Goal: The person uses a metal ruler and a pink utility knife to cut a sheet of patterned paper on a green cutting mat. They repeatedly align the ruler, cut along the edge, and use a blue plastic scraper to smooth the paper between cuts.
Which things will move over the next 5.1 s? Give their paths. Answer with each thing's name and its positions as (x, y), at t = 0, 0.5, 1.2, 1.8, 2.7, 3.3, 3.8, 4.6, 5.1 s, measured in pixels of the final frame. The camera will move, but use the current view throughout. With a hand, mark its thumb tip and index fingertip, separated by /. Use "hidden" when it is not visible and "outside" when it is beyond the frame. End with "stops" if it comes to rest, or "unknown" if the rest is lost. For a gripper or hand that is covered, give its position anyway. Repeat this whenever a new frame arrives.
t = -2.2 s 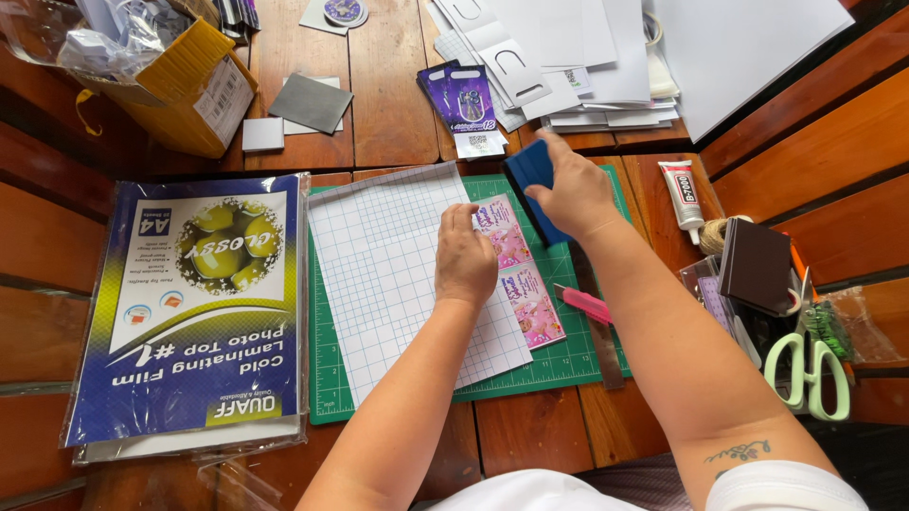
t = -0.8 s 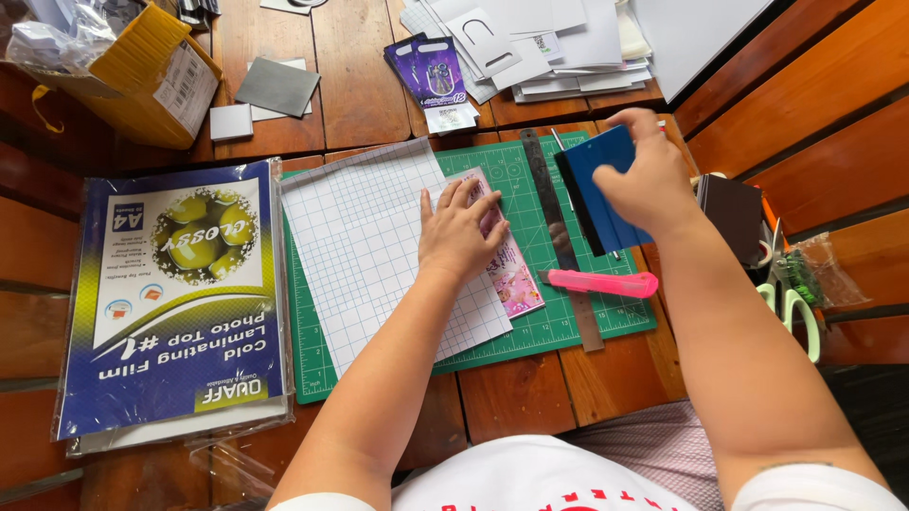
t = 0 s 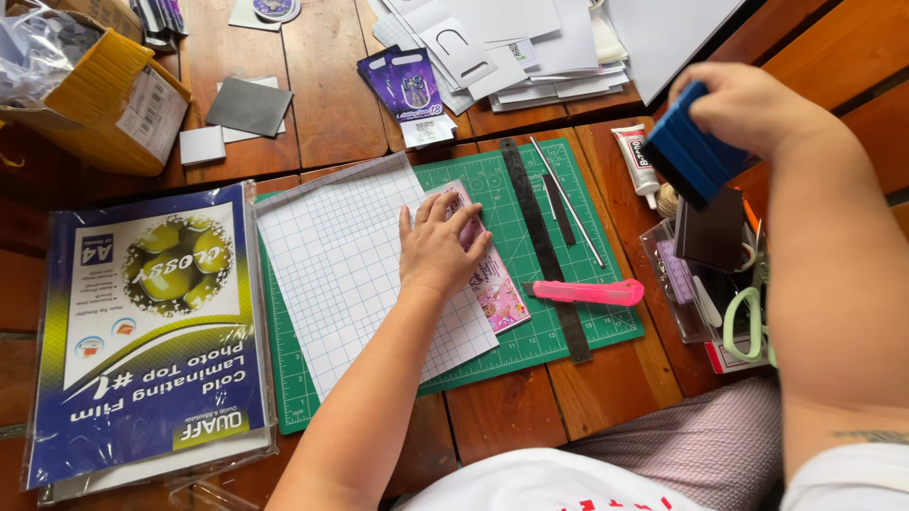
blue plastic scraper: (696, 146) (713, 220) (721, 226) stops
pink utility knife: (587, 292) (587, 292) (580, 291) (560, 287) (526, 297) (554, 215) (481, 181) (590, 300) (573, 332)
metal ruler: (544, 248) (544, 248) (544, 248) (544, 248) (544, 248) (544, 248) (544, 248) (544, 248) (508, 265)
pink patterned paper: (479, 258) (476, 259) (480, 257) (469, 247) (470, 225) (508, 272) (477, 249) (471, 254) (471, 254)
left hand: (489, 232)/(480, 208) (490, 231)/(480, 208) (489, 233)/(480, 208) (462, 227)/(446, 199) (457, 242)/(414, 207) (370, 396)/(436, 356) (364, 402)/(412, 353) (443, 407)/(400, 345) (457, 238)/(448, 199)
right hand: (710, 122)/(672, 113) (725, 187)/(694, 163) (579, 301)/(578, 280) (529, 302)/(536, 284) (506, 266)/(512, 260) (518, 212)/(521, 204) (456, 197)/(473, 188) (561, 330)/(584, 289) (546, 346)/(547, 317)

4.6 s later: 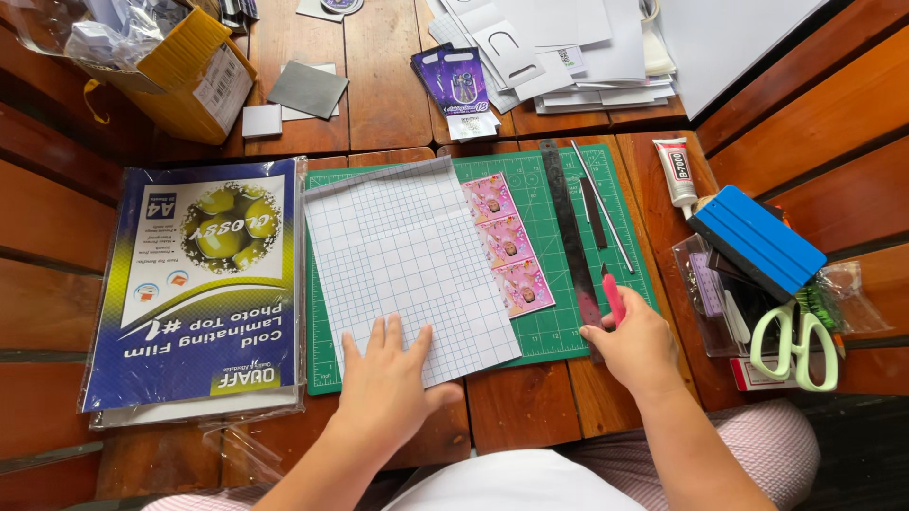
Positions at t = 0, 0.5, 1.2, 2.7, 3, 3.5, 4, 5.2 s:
pink utility knife: (616, 304) (597, 331) (567, 338) (561, 345) (561, 344) (563, 356) stops
metal ruler: (572, 244) (543, 257) (529, 252) (536, 238) (536, 238) (540, 241) stops
left hand: (463, 388)/(426, 326) (493, 229)/(488, 191) (525, 247)/(497, 181) (524, 257)/(502, 180) stops
right hand: (584, 330)/(610, 293) (569, 343)/(572, 315) (540, 359)/(559, 312) (541, 360)/(551, 320) (542, 359)/(551, 319) (547, 371)/(555, 328) stops

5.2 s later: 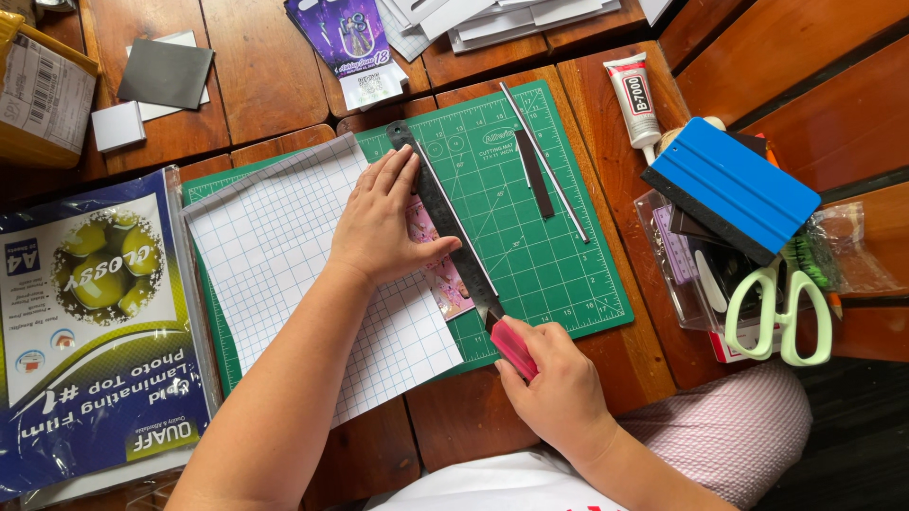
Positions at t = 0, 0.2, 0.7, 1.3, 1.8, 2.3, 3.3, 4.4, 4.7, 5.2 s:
left hand: (460, 245)/(416, 154) (460, 244)/(416, 153) (460, 244)/(416, 153) (460, 245)/(417, 157) (463, 264)/(415, 159) unknown

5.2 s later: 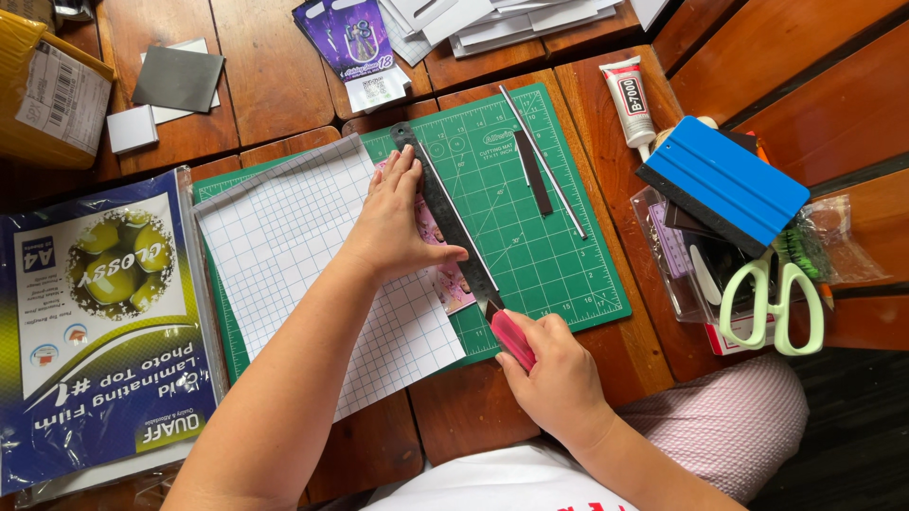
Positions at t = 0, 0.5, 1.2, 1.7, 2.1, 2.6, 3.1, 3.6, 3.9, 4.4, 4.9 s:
pink utility knife: (514, 342) (521, 334) (449, 159) (438, 168) (436, 169) (445, 188) (482, 267) (514, 312) (518, 323) (450, 168) (434, 165)
left hand: (464, 258)/(417, 161) (468, 275)/(415, 155) (473, 274)/(417, 163) (466, 270)/(419, 163) (461, 240)/(416, 164) (464, 254)/(418, 163) (477, 271)/(420, 164) unknown
right hand: (502, 358)/(505, 314) (496, 363)/(512, 303) (450, 179)/(443, 142) (441, 182)/(434, 148) (437, 183)/(429, 150) (450, 203)/(440, 169) (494, 289)/(480, 249) (528, 344)/(516, 297) (532, 356)/(521, 308) (452, 188)/(446, 150) (438, 181)/(433, 148)

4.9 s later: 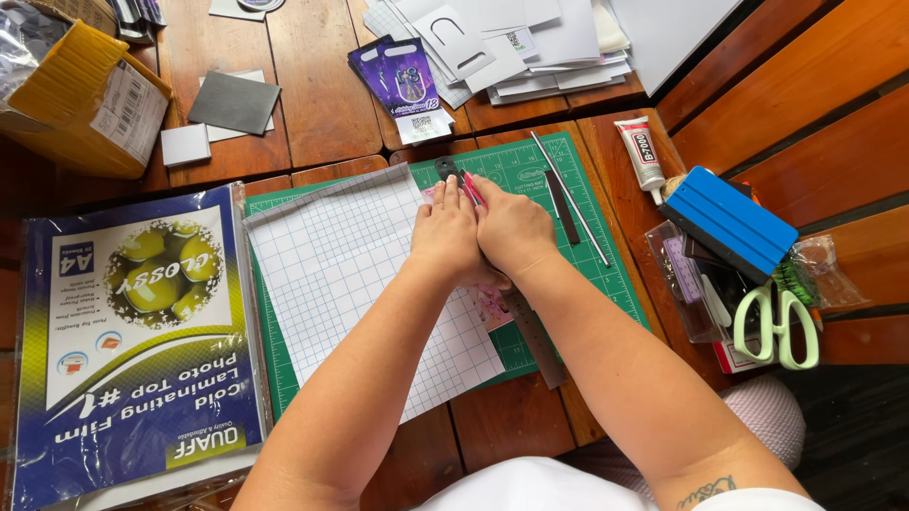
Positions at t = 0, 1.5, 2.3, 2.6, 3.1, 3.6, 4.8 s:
pink utility knife: (474, 196) (530, 304) (554, 343) (563, 278) (474, 193) (473, 197) (568, 354)
right hand: (479, 210)/(473, 181) (547, 328)/(530, 289) (568, 376)/(555, 333) (569, 297)/(557, 257) (479, 206)/(473, 176) (478, 209)/(471, 180) (580, 382)/(564, 335)

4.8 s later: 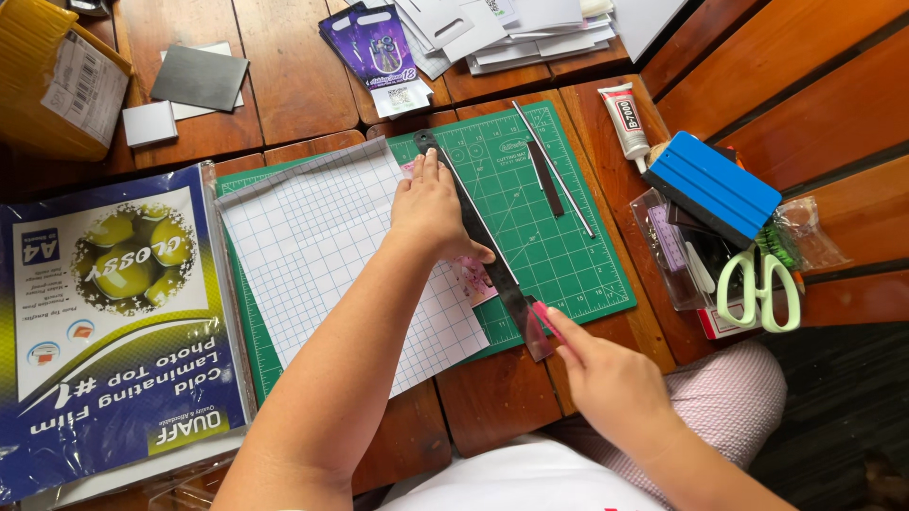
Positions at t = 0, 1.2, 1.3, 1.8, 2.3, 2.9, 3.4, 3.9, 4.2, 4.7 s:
pink utility knife: (552, 326) (489, 212) (491, 210) (483, 207) (525, 178) (532, 276) (529, 276) (562, 258) (558, 282) (558, 282)
metal ruler: (483, 243) (482, 244) (483, 244) (483, 245) (483, 245) (484, 246) (496, 242) (529, 233) stops
thin white paper strip: (480, 221) (471, 204) (472, 204) (466, 199) (505, 180) (555, 180) stops
left hand: (493, 266)/(441, 160) (491, 264)/(438, 167) (493, 265)/(438, 166) (490, 258)/(438, 166) (497, 265)/(438, 166) (492, 265)/(438, 169) (489, 225)/(443, 174) (465, 214)/(439, 175) (453, 213)/(437, 182) (450, 208)/(440, 182)
right hand: (565, 353)/(548, 308) (491, 239)/(493, 235) (492, 239)/(494, 235) (485, 230)/(489, 231) (524, 208)/(523, 211) (513, 304)/(534, 271) (519, 303)/(534, 272) (563, 278)/(574, 249) (640, 213)/(675, 156) (681, 176)/(714, 123)

